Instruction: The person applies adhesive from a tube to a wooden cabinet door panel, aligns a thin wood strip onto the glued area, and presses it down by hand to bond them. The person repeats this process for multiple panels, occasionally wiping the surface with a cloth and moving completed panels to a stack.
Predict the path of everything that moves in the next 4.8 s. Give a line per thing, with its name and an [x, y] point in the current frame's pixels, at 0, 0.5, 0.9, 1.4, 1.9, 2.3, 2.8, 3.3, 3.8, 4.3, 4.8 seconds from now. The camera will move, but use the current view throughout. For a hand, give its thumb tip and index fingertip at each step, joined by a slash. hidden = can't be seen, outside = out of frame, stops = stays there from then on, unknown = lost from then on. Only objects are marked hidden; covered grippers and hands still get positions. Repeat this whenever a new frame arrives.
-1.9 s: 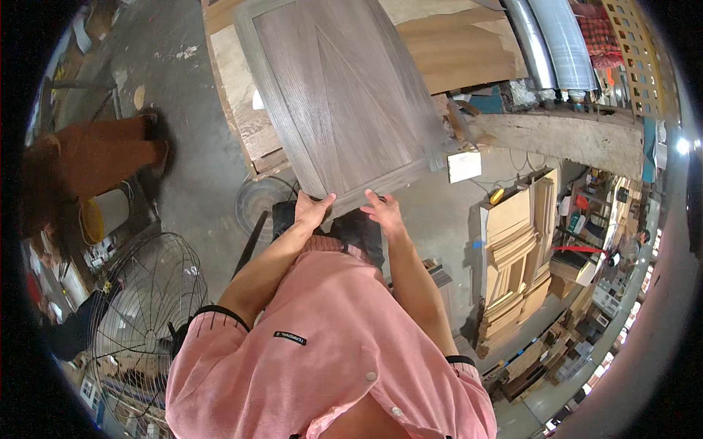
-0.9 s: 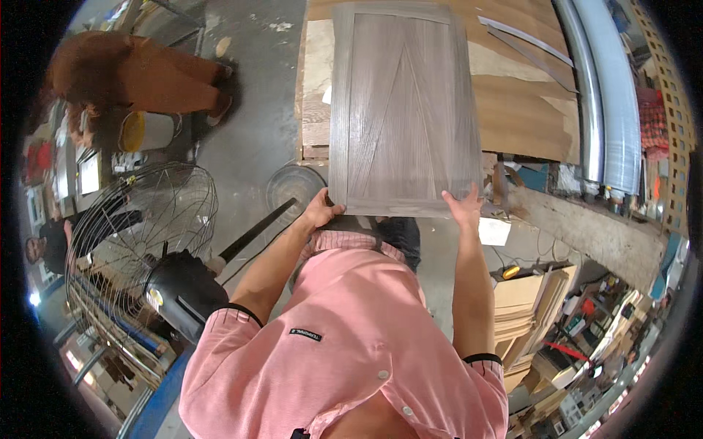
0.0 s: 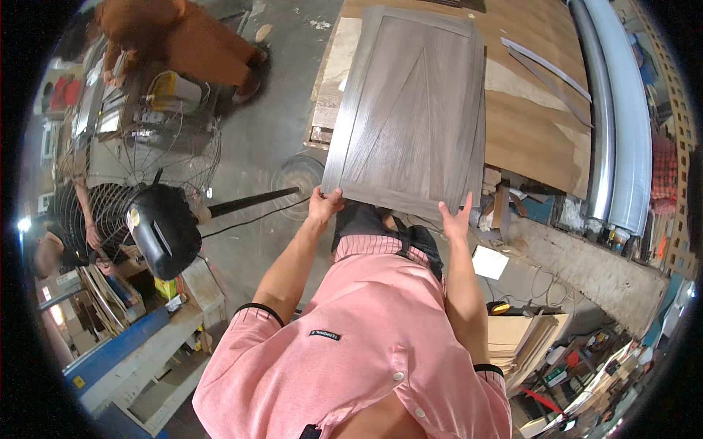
left hand: [340, 189]/[331, 185] [344, 193]/[337, 182] [348, 186]/[323, 167] [355, 173]/[333, 150] [353, 185]/[346, 162] [362, 200]/[342, 155] [362, 201]/[342, 154] [361, 201]/[343, 156] [359, 209]/[342, 164] [359, 207]/[343, 164] [365, 196]/[344, 164]
right hand: [439, 204]/[471, 193] [447, 204]/[474, 191] [448, 193]/[483, 187] [440, 193]/[478, 187] [447, 198]/[482, 193] [435, 204]/[481, 198] [430, 207]/[480, 198] unknown

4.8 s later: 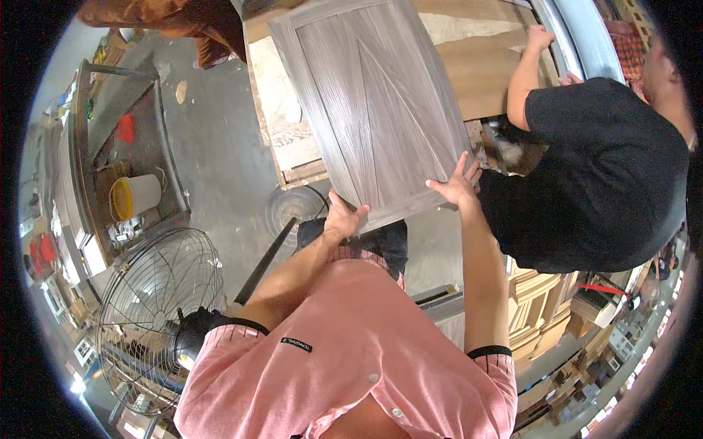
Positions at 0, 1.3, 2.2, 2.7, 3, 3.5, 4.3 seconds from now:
gray wooden cabinet door with V-shaped trim: [371, 110] [373, 95] [373, 97] [372, 112] [381, 118] [529, 161] [409, 416]
left hand: [367, 209]/[331, 188] [357, 54]/[350, 34] [341, 190]/[331, 163] [327, 203]/[319, 207] [351, 225]/[335, 220] [382, 232]/[378, 199] [435, 376]/[429, 368]
right hand: [428, 185]/[468, 153] [427, 196]/[469, 165] [425, 180]/[459, 152] [443, 150]/[452, 150] [466, 181]/[475, 177] [488, 334]/[491, 336] [354, 410]/[353, 403]

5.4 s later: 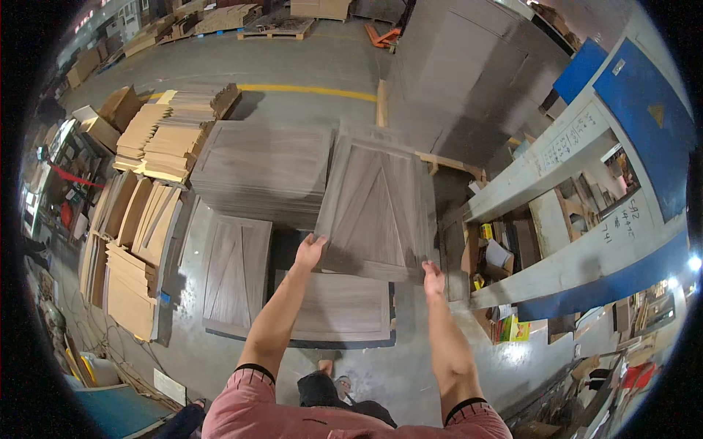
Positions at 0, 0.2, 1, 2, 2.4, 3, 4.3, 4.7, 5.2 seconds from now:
left hand: [328, 237]/[314, 234] [305, 265]/[304, 260] [304, 403]/[302, 400] [283, 434]/[282, 429] outside outside outside outside unknown
right hand: [424, 264]/[429, 265] [414, 265]/[417, 263] [380, 348]/[378, 346] [293, 397]/[290, 393] [247, 428]/[248, 425] outside outside outside outside

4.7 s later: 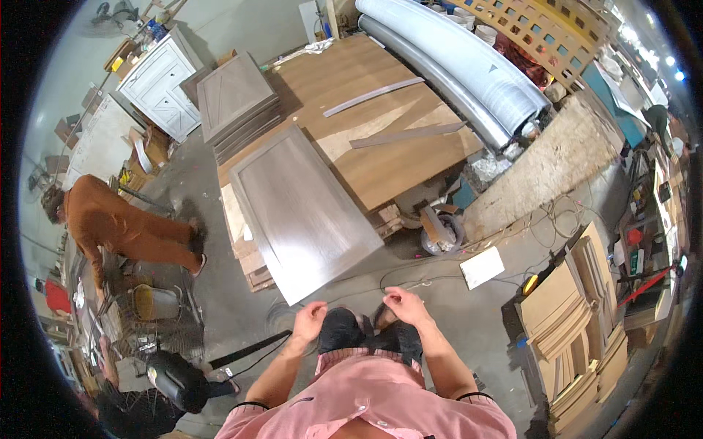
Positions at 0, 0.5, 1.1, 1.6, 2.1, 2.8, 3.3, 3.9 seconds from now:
thin wood strip with pointed tip: [408, 134] [404, 128] [408, 157] [381, 161] [381, 164] [360, 155] stops
long thin wood-grain strip: [373, 94] [373, 94] [373, 94] [373, 94] [370, 98] [401, 152] [376, 197] [331, 207]
left hand: [325, 306]/[324, 303] [356, 150]/[356, 136] [373, 205]/[382, 207] [335, 133]/[333, 125] [333, 126]/[331, 120] [360, 244]/[364, 233] [334, 280]/[338, 258] [305, 202]/[310, 198]
right hand: [385, 299]/[388, 290] [397, 315]/[402, 313] [389, 197]/[393, 197] [398, 219]/[409, 204] [402, 226]/[410, 207] [379, 187]/[366, 187] [375, 259]/[349, 264] [340, 269]/[326, 282]

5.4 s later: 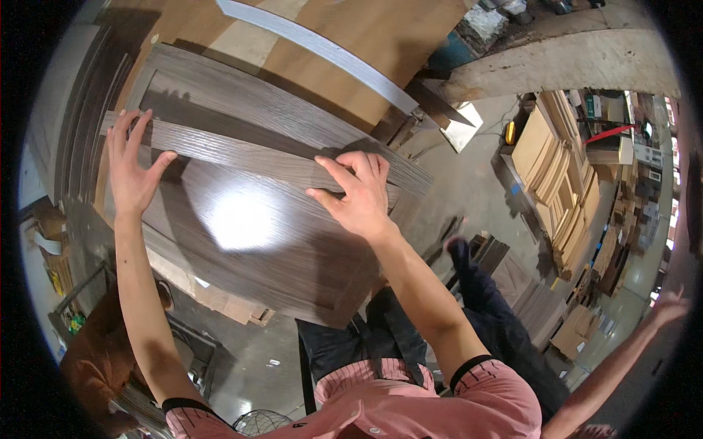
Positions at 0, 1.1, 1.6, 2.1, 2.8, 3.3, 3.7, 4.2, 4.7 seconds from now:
long thin wood-grain strip: [242, 156] [206, 165] [210, 151] [203, 162] [188, 161] [191, 150] [192, 157] [250, 174] [297, 186]
left hand: [172, 152]/[148, 110] [199, 166]/[171, 130] [204, 160]/[177, 121] [200, 166]/[173, 127] [195, 154]/[175, 122] [275, 123]/[243, 88] [151, 85]/[126, 87] [272, 123]/[238, 95] [389, 158]/[359, 116]
right hand: [315, 194]/[321, 162] [334, 195]/[331, 163] [337, 194]/[338, 163] [326, 196]/[328, 165] [299, 157]/[298, 126] [308, 139]/[307, 116] [303, 140]/[300, 116] [347, 150]/[347, 125] [417, 158]/[403, 155]

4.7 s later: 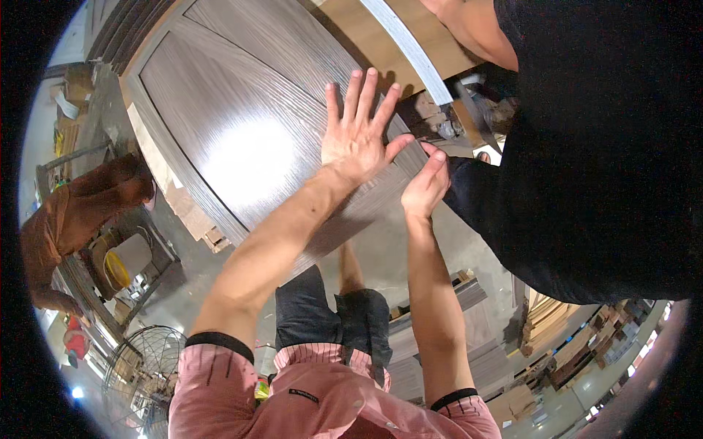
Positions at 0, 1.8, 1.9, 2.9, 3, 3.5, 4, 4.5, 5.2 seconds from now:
long thin wood-grain strip: [302, 115] [236, 64] [237, 65] [204, 58] stops
left hand: [409, 138]/[396, 84] [210, 3]/outside [212, 7]/outside [258, 108]/[230, 81] [258, 111]/[231, 83] [262, 113]/[234, 83] [252, 107]/[227, 81] [245, 101]/[221, 75] [235, 116]/[224, 100]
right hand: [437, 152]/[425, 146] [357, 122]/[385, 97] [353, 120]/[381, 95] [319, 65]/[329, 33] [285, 44]/[292, 15] [207, 18]/outside [419, 144]/[440, 119] [405, 173]/[440, 133] [333, 82]/[352, 52]

